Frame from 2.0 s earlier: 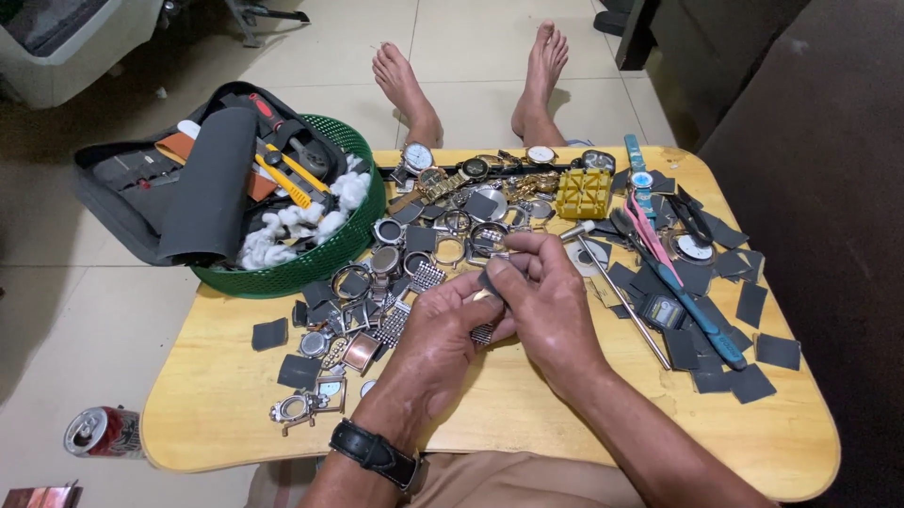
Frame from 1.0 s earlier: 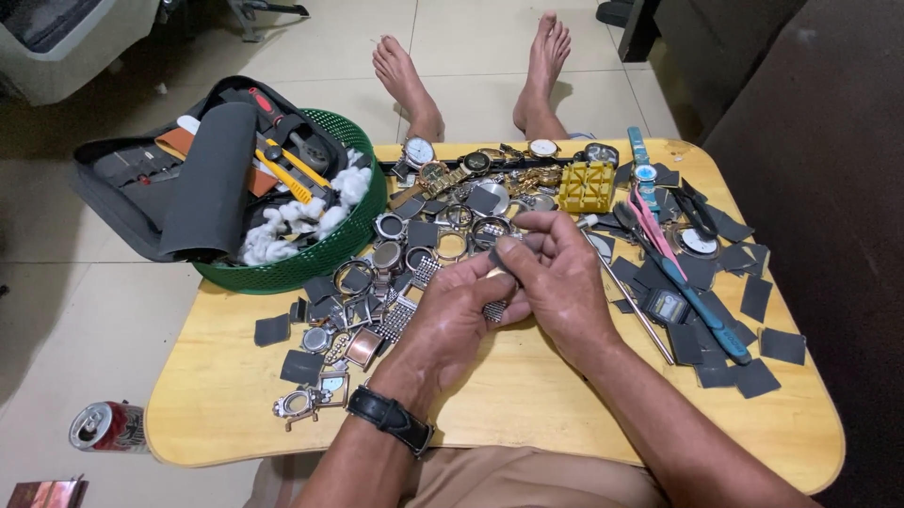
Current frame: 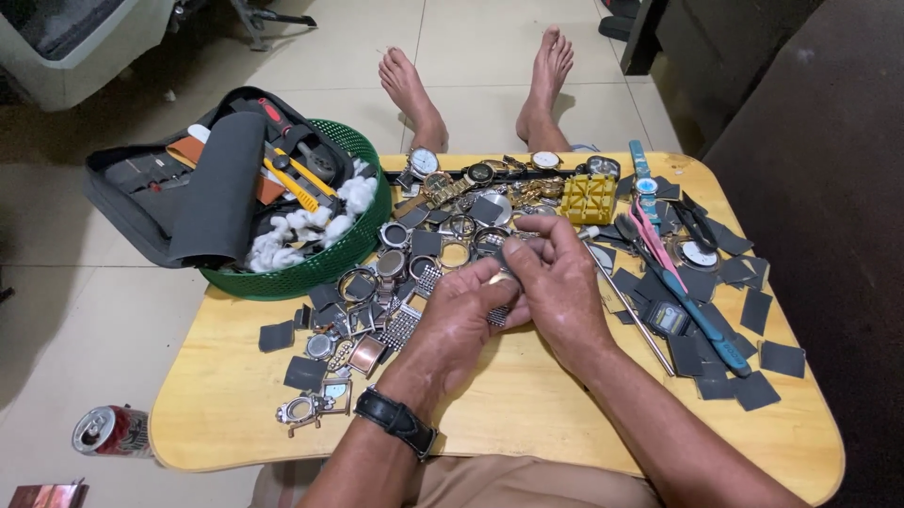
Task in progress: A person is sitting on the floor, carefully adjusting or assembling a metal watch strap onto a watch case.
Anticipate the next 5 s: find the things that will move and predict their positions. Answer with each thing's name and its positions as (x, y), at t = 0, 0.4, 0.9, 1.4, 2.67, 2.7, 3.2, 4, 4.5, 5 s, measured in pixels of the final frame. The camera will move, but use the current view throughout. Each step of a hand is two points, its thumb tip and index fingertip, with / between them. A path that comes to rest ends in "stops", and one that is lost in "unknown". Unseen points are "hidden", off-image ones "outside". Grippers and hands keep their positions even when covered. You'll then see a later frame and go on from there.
small dark sandpaper piece: (504, 258) (504, 260) (518, 244) (504, 265) (493, 279) (493, 278) (503, 263) (504, 262) (502, 271) (501, 289)
left hand: (517, 285)/(530, 268) (516, 286)/(530, 266) (515, 279)/(535, 266) (513, 283)/(532, 289) (517, 294)/(527, 279) (517, 294)/(527, 279) (522, 296)/(531, 281) (526, 298)/(532, 278) (524, 301)/(529, 275) (518, 309)/(527, 281)
right hand: (512, 243)/(521, 223) (514, 245)/(524, 227) (528, 236)/(533, 229) (506, 248)/(520, 232) (501, 257)/(510, 232) (498, 258)/(508, 233) (511, 252)/(517, 235) (511, 248)/(515, 230) (503, 258)/(507, 237) (503, 273)/(503, 237)

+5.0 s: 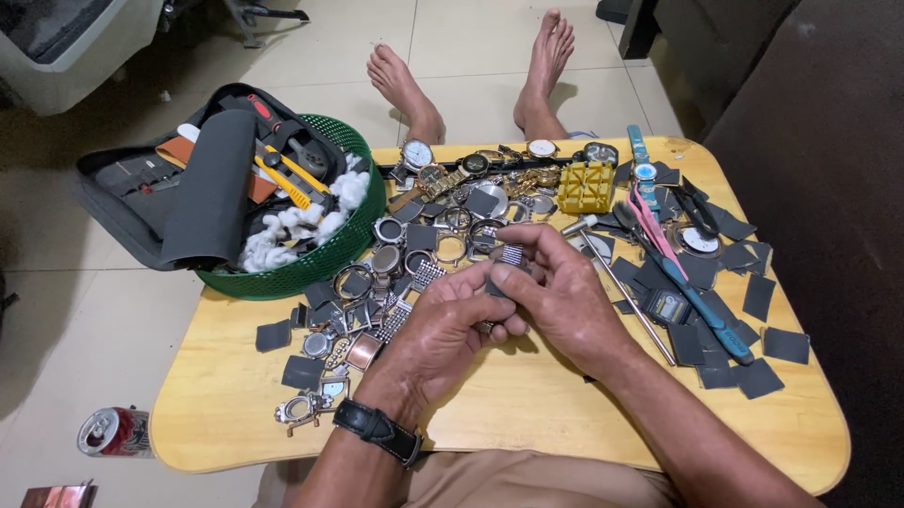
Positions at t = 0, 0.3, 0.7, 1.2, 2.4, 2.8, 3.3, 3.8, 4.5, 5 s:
small dark sandpaper piece: (496, 285) (494, 282) (497, 274) (496, 276) (497, 265) (500, 256) (497, 259) (496, 263) stops
right hand: (498, 269)/(497, 232) (498, 264)/(495, 238) (504, 257)/(502, 238) (493, 266)/(496, 243) (505, 252)/(513, 232) (507, 246)/(515, 228) (509, 243)/(520, 224) (502, 249)/(508, 237) (501, 245)/(504, 231) (501, 248)/(505, 225)

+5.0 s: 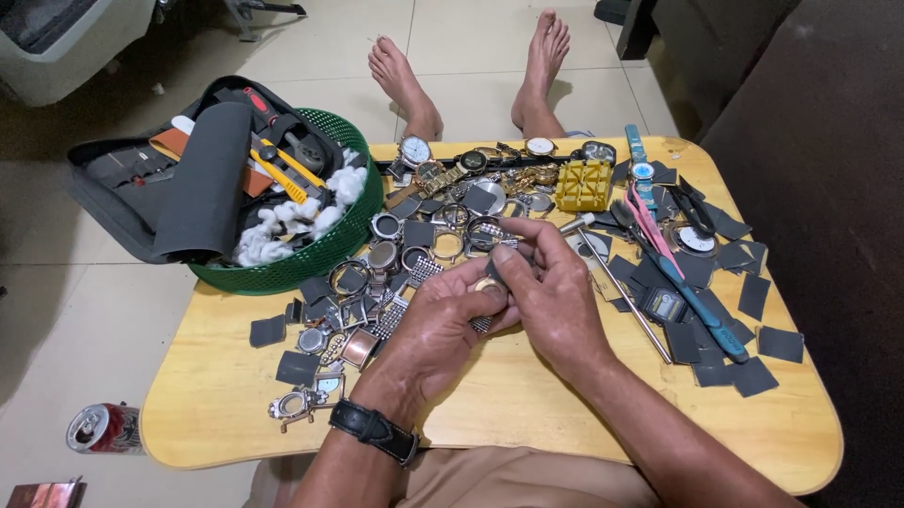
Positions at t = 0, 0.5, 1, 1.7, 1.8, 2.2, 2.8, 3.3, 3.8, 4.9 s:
right hand: (501, 247)/(506, 224) (508, 238)/(518, 228) (509, 241)/(523, 228) (508, 246)/(518, 229) (509, 253)/(517, 230) (502, 247)/(504, 230) (503, 245)/(512, 233) (505, 242)/(507, 230) (498, 252)/(493, 238) (493, 249)/(504, 223)

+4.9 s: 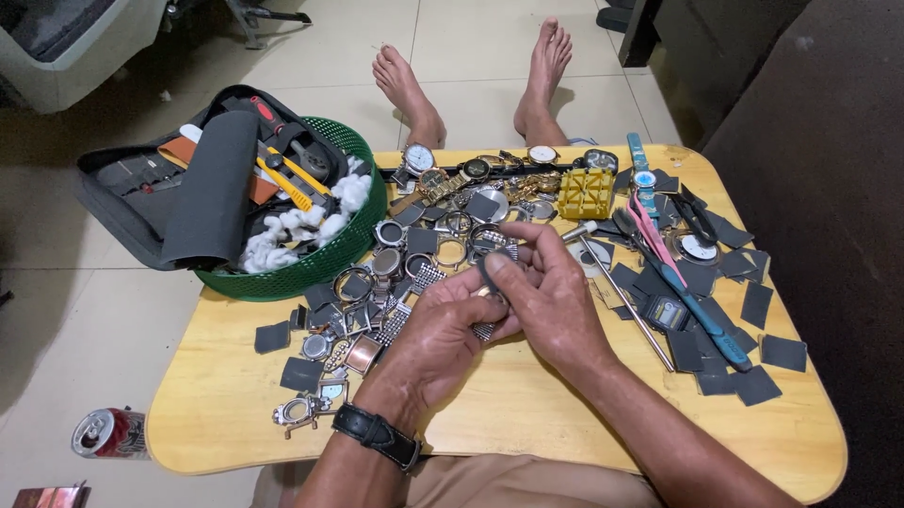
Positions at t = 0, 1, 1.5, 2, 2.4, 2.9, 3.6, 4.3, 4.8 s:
right hand: (494, 255)/(504, 229) (502, 244)/(518, 230) (492, 254)/(512, 228) (496, 255)/(513, 231) (501, 255)/(516, 233) (500, 261)/(516, 233) (514, 250)/(525, 225) (500, 260)/(513, 230) (499, 250)/(503, 233)

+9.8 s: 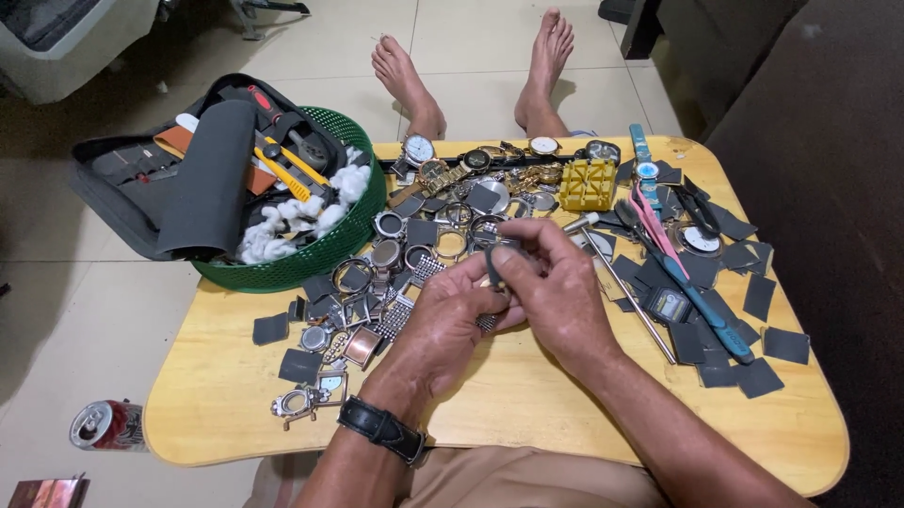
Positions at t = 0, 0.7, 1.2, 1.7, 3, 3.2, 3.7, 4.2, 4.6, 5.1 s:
right hand: (510, 249)/(511, 230) (512, 240)/(518, 221) (511, 242)/(519, 225) (505, 252)/(517, 221) (504, 241)/(514, 221) (501, 253)/(514, 224) (496, 247)/(510, 221) (498, 240)/(517, 219) (496, 241)/(501, 229) (500, 255)/(491, 234)

